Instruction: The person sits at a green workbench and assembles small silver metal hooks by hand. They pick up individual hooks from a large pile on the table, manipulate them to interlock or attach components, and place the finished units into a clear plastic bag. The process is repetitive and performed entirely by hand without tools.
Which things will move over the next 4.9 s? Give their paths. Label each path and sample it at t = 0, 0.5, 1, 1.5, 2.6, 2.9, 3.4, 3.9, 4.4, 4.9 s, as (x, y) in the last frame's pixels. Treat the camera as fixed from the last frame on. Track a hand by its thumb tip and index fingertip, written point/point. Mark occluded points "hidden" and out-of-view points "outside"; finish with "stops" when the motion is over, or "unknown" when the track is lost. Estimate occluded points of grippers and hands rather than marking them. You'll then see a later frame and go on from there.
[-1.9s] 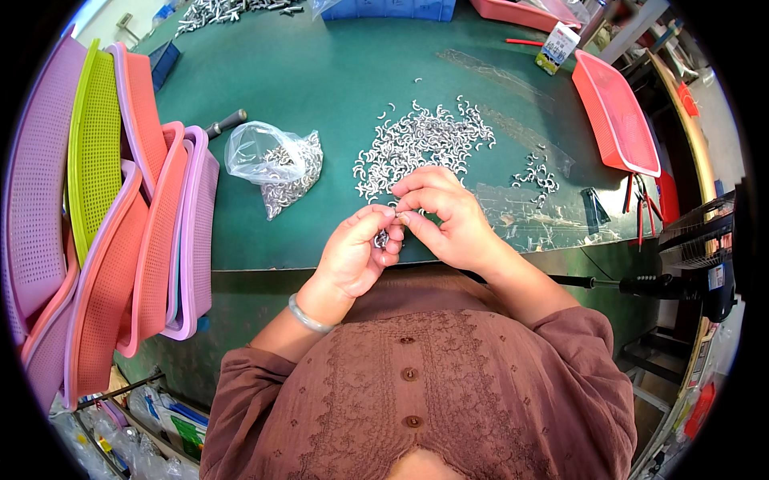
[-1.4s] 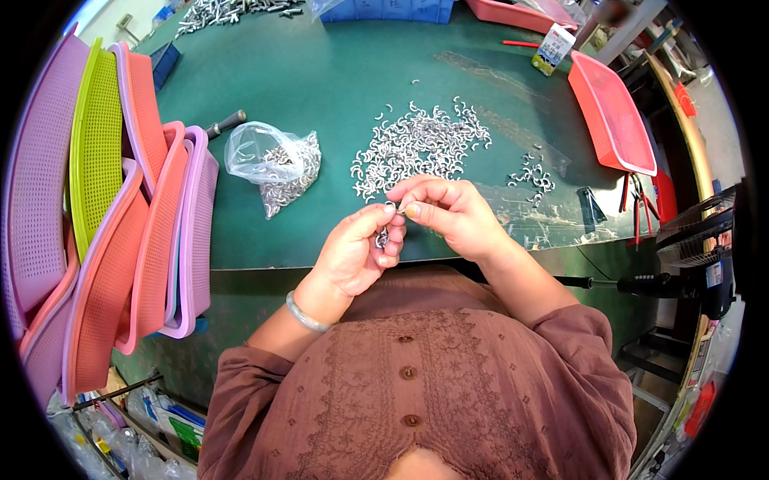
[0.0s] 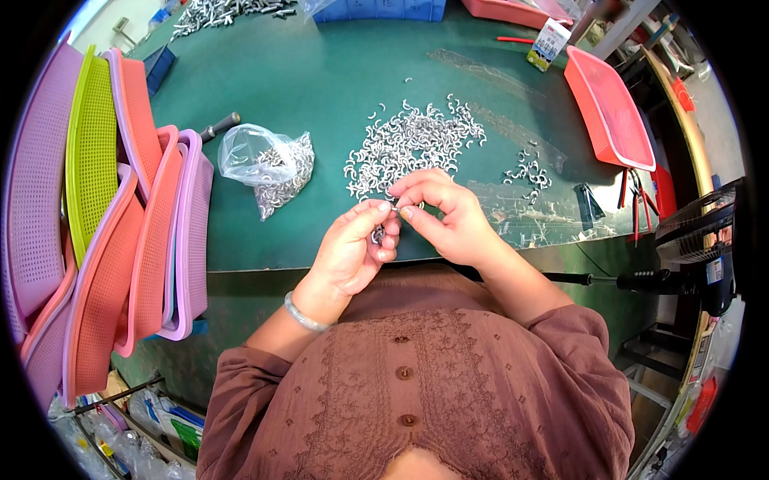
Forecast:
small curved silver hook: hidden hidden (410, 221) (410, 220) (401, 209) (392, 215) hidden hidden hidden hidden
small curved silver hook: hidden hidden hidden hidden hidden hidden (404, 227) (397, 225) (388, 220) hidden
left hand: (380, 201)/(386, 211) (384, 206)/(390, 210) (381, 209)/(386, 218) (368, 211)/(375, 210) (392, 211)/(398, 219) (385, 212)/(395, 218) (366, 219)/(379, 212) (388, 216)/(394, 223) (383, 216)/(391, 221) (375, 221)/(388, 214)
right hand: (406, 211)/(401, 206) (409, 219)/(406, 206) (423, 220)/(418, 213) (420, 224)/(417, 214) (410, 213)/(407, 205) (412, 228)/(411, 221) (414, 226)/(412, 219) (407, 223)/(407, 215) (420, 218)/(420, 208) (429, 217)/(426, 209)

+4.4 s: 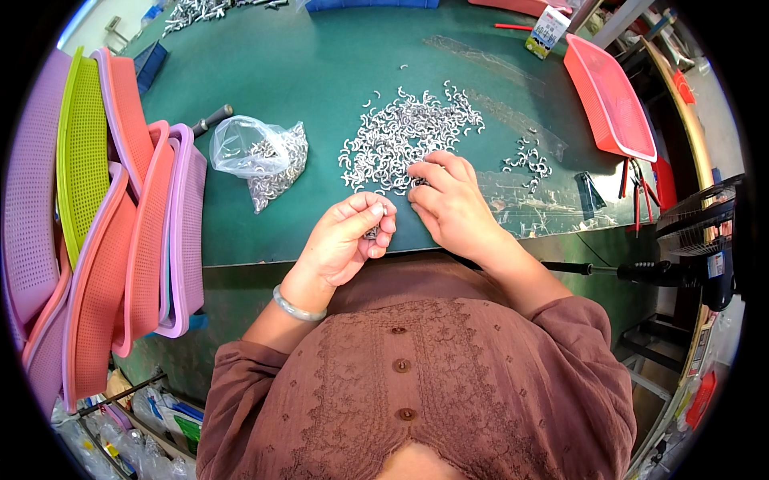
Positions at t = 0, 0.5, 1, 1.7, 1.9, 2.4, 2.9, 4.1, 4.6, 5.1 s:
small curved silver hook: hidden (414, 203) (412, 210) (411, 214) (407, 214) (394, 210) hidden hidden hidden hidden
small curved silver hook: hidden hidden hidden hidden hidden (421, 204) (414, 214) (395, 207) hidden hidden
right hand: (417, 207)/(417, 197) (426, 206)/(423, 198) (419, 208)/(417, 204) (414, 210)/(414, 207) (413, 207)/(411, 203) (432, 211)/(422, 199) (428, 221)/(426, 214) (429, 213)/(429, 205) (432, 212)/(432, 207) (426, 212)/(425, 205)

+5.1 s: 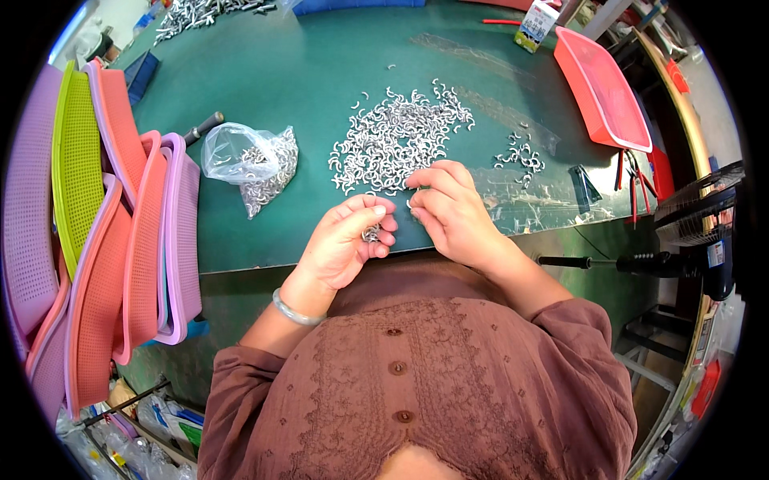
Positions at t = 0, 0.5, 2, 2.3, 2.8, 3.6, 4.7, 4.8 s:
small curved silver hook: (408, 203) (391, 208) hidden hidden hidden hidden hidden hidden
right hand: (418, 212)/(416, 205) (422, 204)/(420, 191) (417, 195)/(415, 190) (413, 203)/(413, 195) (413, 199)/(414, 195) (412, 195)/(413, 192) (407, 206)/(402, 197) (406, 206)/(402, 197)

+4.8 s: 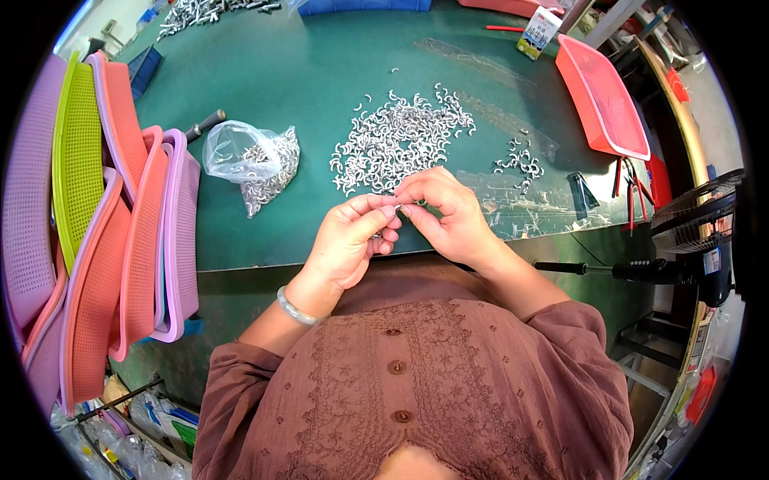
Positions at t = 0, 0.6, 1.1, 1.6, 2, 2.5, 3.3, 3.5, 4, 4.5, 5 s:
small curved silver hook: hidden hidden hidden (419, 203) (415, 200) (398, 208) (385, 206) hidden hidden hidden hidden
small curved silver hook: hidden hidden hidden hidden hidden hidden hidden (418, 207) (409, 208) (384, 206) hidden
left hand: (389, 207)/(395, 203) (392, 209)/(395, 208) (389, 206)/(394, 208) (380, 199)/(383, 202) (378, 201)/(382, 202) (386, 200)/(396, 204) (378, 200)/(390, 202) (366, 198)/(383, 201) (389, 204)/(396, 202) (378, 202)/(385, 205) (379, 210)/(383, 211)
right hand: (406, 209)/(403, 200) (407, 211)/(404, 202) (407, 213)/(406, 203) (427, 198)/(424, 189) (428, 207)/(429, 202) (412, 211)/(414, 203) (422, 209)/(420, 202) (425, 206)/(424, 200) (417, 209)/(418, 202) (412, 204)/(406, 191) (413, 215)/(411, 206)

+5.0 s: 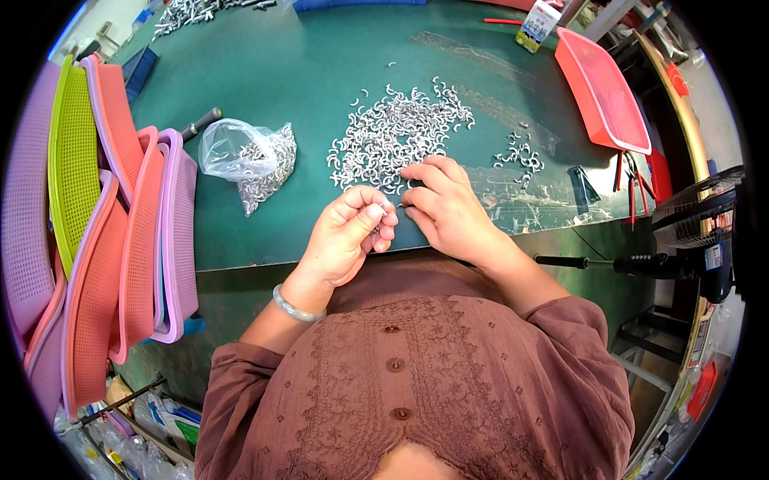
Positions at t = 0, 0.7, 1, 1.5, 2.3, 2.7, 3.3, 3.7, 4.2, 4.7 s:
bunch of small silver hooks: (375, 229) (374, 232) (373, 227) (375, 227) (378, 225) (383, 227) (379, 227) (377, 224) (370, 216) (367, 214)
small curved silver hook: (404, 206) (398, 208) (395, 205) (396, 202) (398, 200) (396, 199) (398, 204) (392, 199) (378, 198) hidden
left hand: (378, 205)/(382, 206) (386, 202)/(390, 204) (383, 197)/(389, 202) (385, 196)/(390, 202) (381, 194)/(388, 201) (386, 197)/(395, 204) (385, 198)/(393, 206) (382, 194)/(388, 205) (369, 192)/(376, 201) (364, 191)/(376, 195)
right hand: (413, 210)/(410, 201) (406, 208)/(406, 201) (403, 206)/(401, 197) (404, 204)/(400, 191) (407, 206)/(404, 188) (407, 199)/(405, 193) (403, 202)/(404, 197) (405, 197)/(402, 192) (416, 206)/(408, 198) (417, 206)/(415, 202)

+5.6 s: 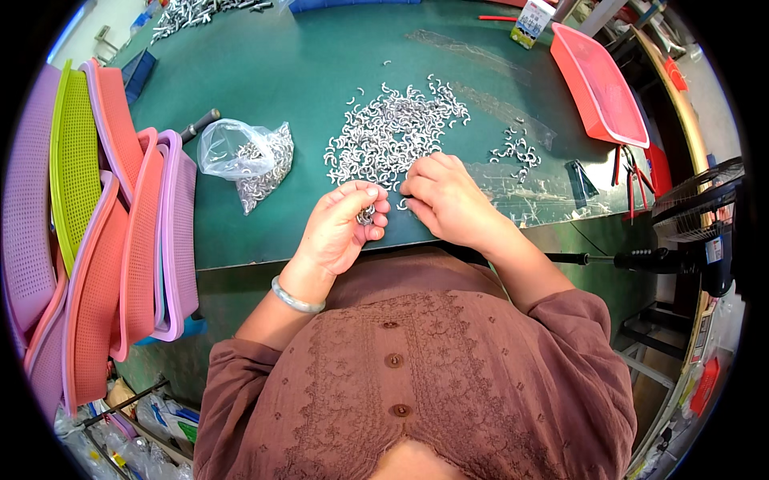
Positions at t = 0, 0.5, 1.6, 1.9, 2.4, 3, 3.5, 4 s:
small curved silver hook: (402, 204) (400, 206) (382, 196) (385, 195) hidden hidden hidden hidden
small curved silver hook: hidden hidden hidden hidden (401, 211) (395, 199) (375, 194) hidden
left hand: (372, 189)/(377, 193) (384, 194)/(387, 195) (370, 189)/(380, 193) (373, 190)/(381, 196) (361, 187)/(367, 195) (373, 193)/(380, 193) (368, 191)/(375, 191) (347, 191)/(361, 192)
right hand: (413, 199)/(413, 196) (408, 198)/(408, 192) (391, 197)/(385, 189) (391, 191)/(387, 187) (410, 214)/(410, 210) (405, 205)/(404, 197) (409, 193)/(396, 181) (409, 203)/(405, 195)

